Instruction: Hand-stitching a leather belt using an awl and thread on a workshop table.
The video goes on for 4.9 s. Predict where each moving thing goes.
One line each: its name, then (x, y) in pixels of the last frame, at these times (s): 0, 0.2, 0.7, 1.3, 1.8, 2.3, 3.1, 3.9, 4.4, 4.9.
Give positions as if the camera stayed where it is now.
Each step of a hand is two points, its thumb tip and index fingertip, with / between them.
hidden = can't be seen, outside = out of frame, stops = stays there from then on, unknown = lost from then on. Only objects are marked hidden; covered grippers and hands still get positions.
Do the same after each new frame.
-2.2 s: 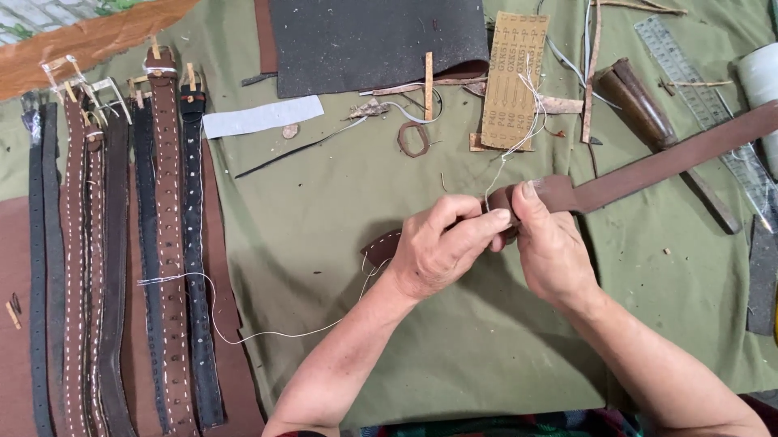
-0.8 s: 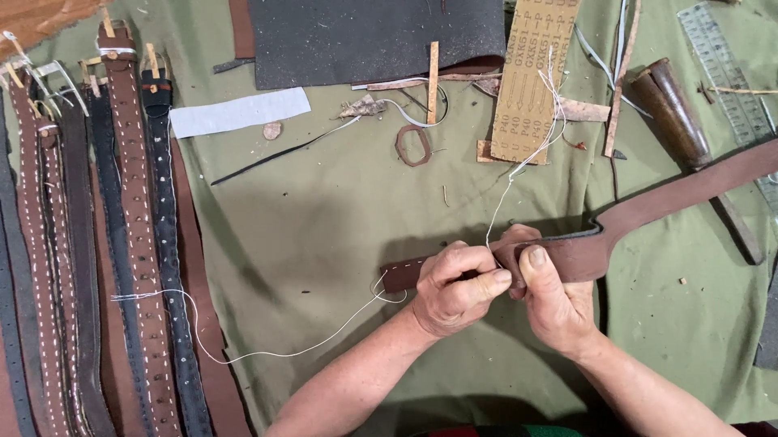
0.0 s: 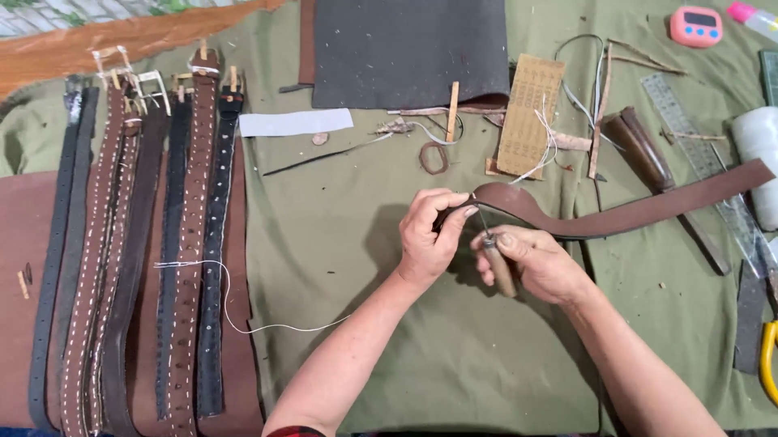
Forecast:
long brown leather strap, partly stitched: (535, 214) (540, 212) (526, 221) (524, 224) (538, 212) (526, 215) (520, 226) (515, 229) (520, 220) (522, 219)
wooden-handled stitching awl: (494, 252) (495, 231) (501, 247) (501, 244) (503, 229) (500, 240) (500, 247) (495, 250) (498, 242) (499, 241)
white stitching thread: (525, 176) (525, 176) (525, 176) (525, 176) (525, 176) (514, 189) (494, 195) (486, 190) (491, 186) (488, 184)
left hand: (466, 203)/(463, 194) (465, 205)/(459, 197) (460, 206)/(464, 198) (462, 209)/(468, 200) (462, 208)/(455, 181) (467, 215)/(475, 200) (454, 206)/(461, 202) (456, 208)/(463, 204) (460, 210)/(462, 207) (462, 213)/(465, 212)
right hand: (500, 236)/(479, 242) (494, 238)/(496, 223) (503, 231)/(496, 247) (501, 231)/(500, 242) (494, 238)/(499, 227) (491, 251)/(498, 236) (501, 256)/(499, 249) (497, 258)/(494, 254) (498, 251)/(497, 245) (490, 248)/(497, 240)

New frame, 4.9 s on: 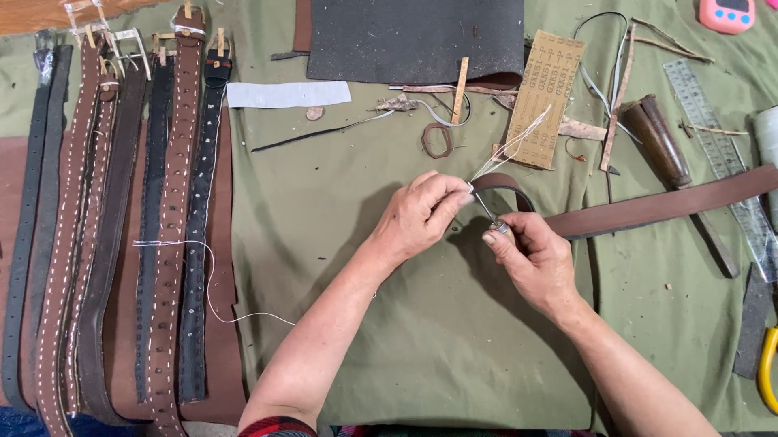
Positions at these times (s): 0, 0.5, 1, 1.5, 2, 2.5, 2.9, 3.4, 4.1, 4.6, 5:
wooden-handled stitching awl: (498, 226) (501, 224) (510, 222) (505, 225) (499, 228) (502, 230) (505, 226) (504, 226) (495, 244) (504, 231) (500, 235)
white stitching thread: (494, 163) (495, 161) (497, 159) (495, 160) (492, 162) (496, 163) (496, 160) (495, 161) (483, 178) (489, 168) (486, 166)
left hand: (463, 193)/(466, 192) (471, 196)/(472, 197) (474, 198)/(461, 198) (454, 178)/(462, 149) (465, 189)/(471, 174) (467, 190)/(471, 181) (469, 193)/(473, 183) (470, 196)/(474, 190) (461, 192)/(466, 193) (463, 202)/(474, 194) (468, 197)/(469, 197)
right hand: (489, 233)/(496, 225) (496, 229)/(497, 226) (502, 226)/(508, 218) (498, 233)/(504, 223) (495, 238)/(500, 229) (495, 240)/(500, 229) (499, 233)/(502, 227) (498, 234)/(504, 227) (488, 251)/(492, 237) (498, 239)/(502, 230) (503, 232)/(492, 236)

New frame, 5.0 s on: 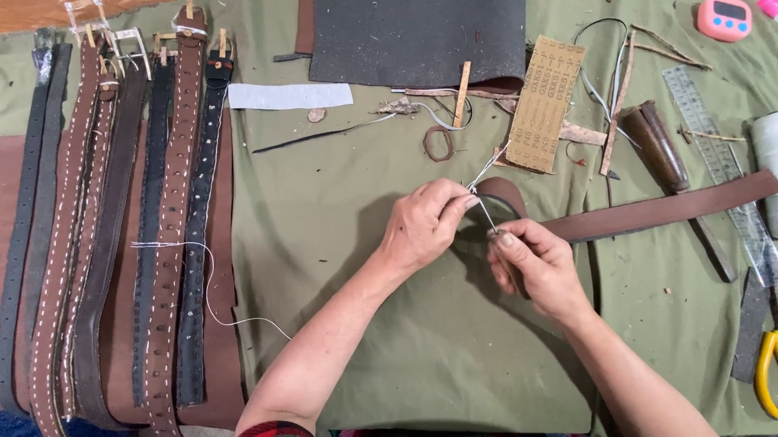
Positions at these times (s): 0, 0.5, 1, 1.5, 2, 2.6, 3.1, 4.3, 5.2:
left hand: (468, 200)/(469, 200) (460, 194)/(460, 199) (458, 193)/(457, 193) (464, 196)/(465, 184) (462, 197)/(470, 175) (450, 202)/(465, 181) stops
right hand: (503, 235)/(492, 239) (491, 245)/(501, 234) (503, 237)/(481, 240) (491, 254)/(493, 230) (505, 237)/(481, 246) (489, 252)/(490, 221) (492, 244)/(486, 234) (499, 242)/(495, 251) (504, 238)/(491, 251)

